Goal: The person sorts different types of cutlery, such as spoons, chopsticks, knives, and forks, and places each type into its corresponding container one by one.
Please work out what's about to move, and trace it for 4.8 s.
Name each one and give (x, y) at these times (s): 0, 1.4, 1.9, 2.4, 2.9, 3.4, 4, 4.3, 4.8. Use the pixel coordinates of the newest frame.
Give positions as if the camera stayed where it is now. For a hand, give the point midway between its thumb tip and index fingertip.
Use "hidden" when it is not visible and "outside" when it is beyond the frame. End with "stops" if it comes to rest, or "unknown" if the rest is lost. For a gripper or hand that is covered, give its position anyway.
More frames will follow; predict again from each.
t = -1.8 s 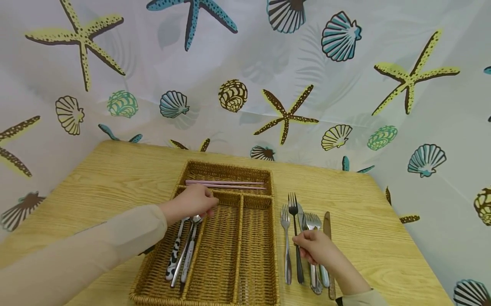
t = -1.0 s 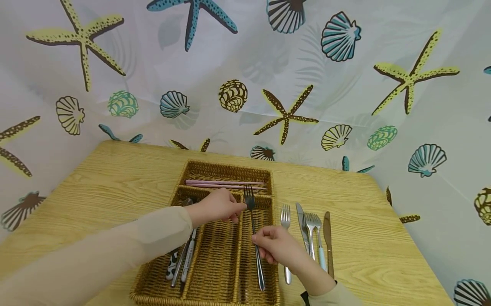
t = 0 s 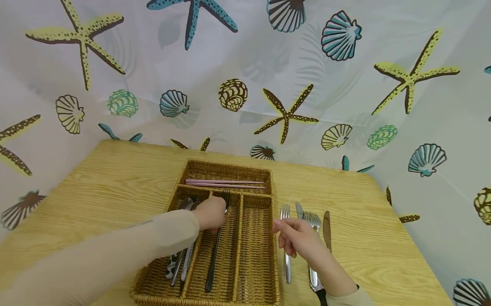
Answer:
silver fork: (310, 224) (311, 242) (311, 235) (305, 231) (297, 230) (282, 229) (258, 231) (247, 230) (232, 243)
left hand: (223, 221) (224, 208) (208, 205) (213, 200) (221, 197) (228, 198) (243, 205) (247, 215) unknown
right hand: (272, 223) (310, 256) (307, 243) (301, 239) (293, 240) (280, 241) (257, 245) (244, 244) (256, 233)

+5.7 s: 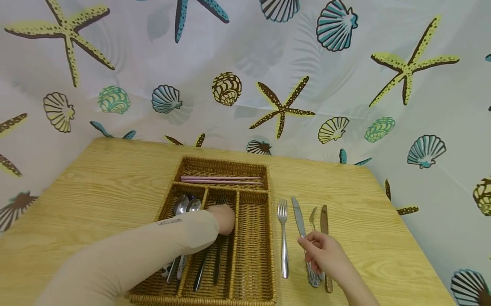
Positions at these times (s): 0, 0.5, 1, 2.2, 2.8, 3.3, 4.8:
fork with light blue handle: (314, 228) (315, 242) (315, 237) (296, 229) (265, 228) (246, 228) (222, 242)
right hand: (297, 239) (316, 255) (316, 246) (293, 243) (266, 245) (245, 247) (283, 246)

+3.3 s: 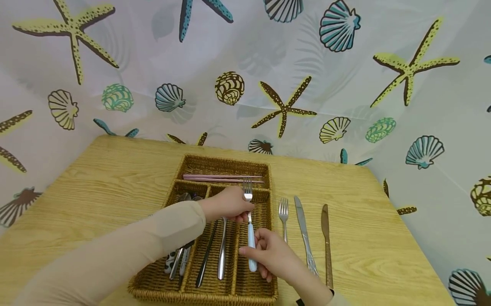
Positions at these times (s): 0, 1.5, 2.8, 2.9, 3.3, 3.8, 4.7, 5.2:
fork with light blue handle: (250, 224) (225, 239) stops
silver fork: (285, 235) (285, 235) (285, 228) (282, 228) (271, 227) (252, 230) (221, 243) (220, 243)
left hand: (250, 211) (228, 217) (225, 198) (227, 198) (237, 201) (251, 216) (225, 227) (227, 221)
right hand: (248, 244) (285, 244) (283, 236) (280, 237) (270, 237) (252, 241) (271, 236) (326, 265)

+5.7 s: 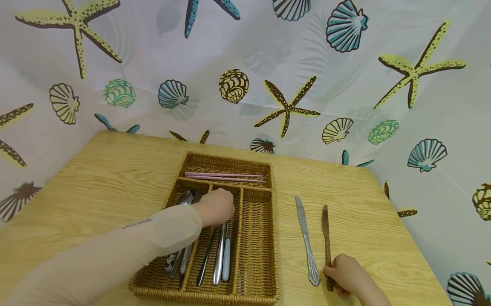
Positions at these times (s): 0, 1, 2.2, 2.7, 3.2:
copper table knife: (328, 247) (330, 240) (312, 233) (294, 226) (268, 225)
left hand: (220, 216) (233, 207) (252, 199) (261, 204) (268, 222)
right hand: (326, 269) (326, 261) (305, 254) (290, 251) (266, 251)

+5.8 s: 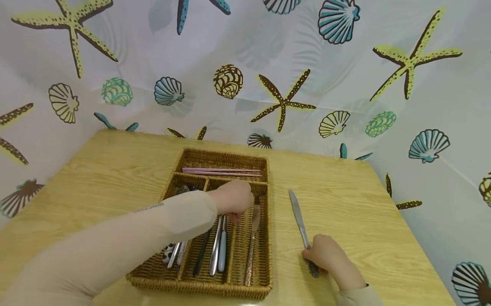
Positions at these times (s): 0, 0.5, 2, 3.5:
ornate silver table knife: (303, 232) (308, 229) (292, 221) (252, 230)
left hand: (246, 209) (234, 201) (242, 201) (256, 225)
right hand: (307, 254) (309, 246) (288, 236) (273, 236)

